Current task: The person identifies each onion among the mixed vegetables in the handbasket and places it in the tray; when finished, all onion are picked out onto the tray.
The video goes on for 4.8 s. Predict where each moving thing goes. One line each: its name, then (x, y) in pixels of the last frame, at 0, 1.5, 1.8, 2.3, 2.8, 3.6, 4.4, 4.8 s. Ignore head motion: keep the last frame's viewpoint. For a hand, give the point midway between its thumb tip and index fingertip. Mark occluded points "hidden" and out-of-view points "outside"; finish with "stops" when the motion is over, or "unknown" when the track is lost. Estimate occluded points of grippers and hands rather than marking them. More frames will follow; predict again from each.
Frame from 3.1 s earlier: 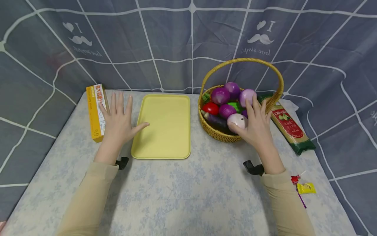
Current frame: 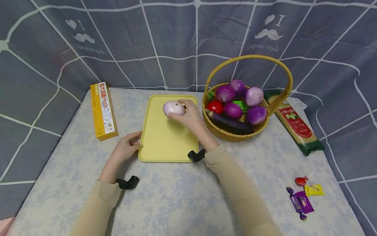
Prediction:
pale lilac onion: (174, 109) (160, 107) stops
right hand: (171, 107) (162, 104) (167, 102) (198, 105) (229, 106) stops

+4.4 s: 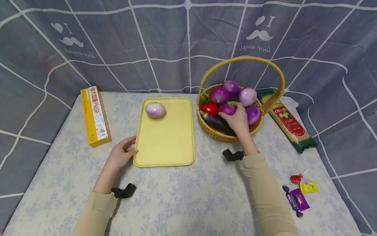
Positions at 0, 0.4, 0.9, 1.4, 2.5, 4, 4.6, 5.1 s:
small magenta onion: (227, 111) (228, 108) (213, 106) (186, 106) (173, 110) (176, 110) stops
right hand: (226, 108) (225, 105) (211, 104) (184, 105) (171, 109) (174, 108) (190, 106) (230, 107)

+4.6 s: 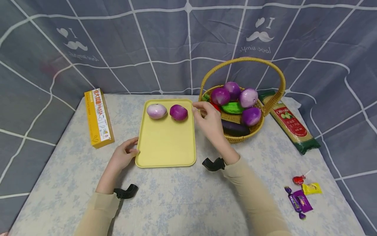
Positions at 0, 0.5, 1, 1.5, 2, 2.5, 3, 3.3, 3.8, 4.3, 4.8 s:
round purple onion: (252, 116) (252, 116) (251, 116) (249, 115) (246, 113) (245, 113) (243, 113) (235, 113) (200, 117) (169, 122) (159, 125)
right hand: (191, 107) (231, 107) (247, 110) (246, 111) (246, 111) (244, 113) (242, 111) (235, 112) (200, 114) (168, 120) (158, 124)

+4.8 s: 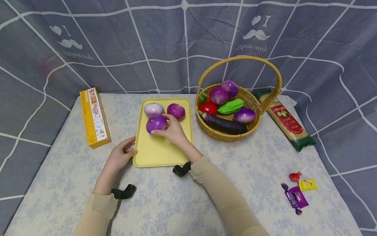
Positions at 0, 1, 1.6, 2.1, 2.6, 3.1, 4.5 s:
right hand: (155, 123) (155, 127) (168, 128) (210, 117) (239, 110) stops

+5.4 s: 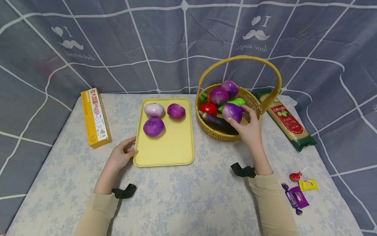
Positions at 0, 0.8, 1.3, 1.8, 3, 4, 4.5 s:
purple and white onion: (232, 113) (190, 122) (176, 127) stops
right hand: (234, 111) (191, 121) (176, 127) (174, 129) (179, 119) (220, 94) (221, 93)

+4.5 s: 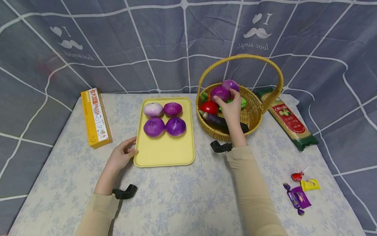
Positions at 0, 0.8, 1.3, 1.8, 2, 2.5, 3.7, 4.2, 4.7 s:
large magenta onion: (220, 94) (219, 94) (219, 94) (219, 93) (220, 93) (219, 93) (218, 103) (194, 117) (168, 136)
right hand: (221, 92) (219, 95) (220, 95) (219, 95) (220, 95) (219, 94) (217, 102) (193, 117) (165, 136)

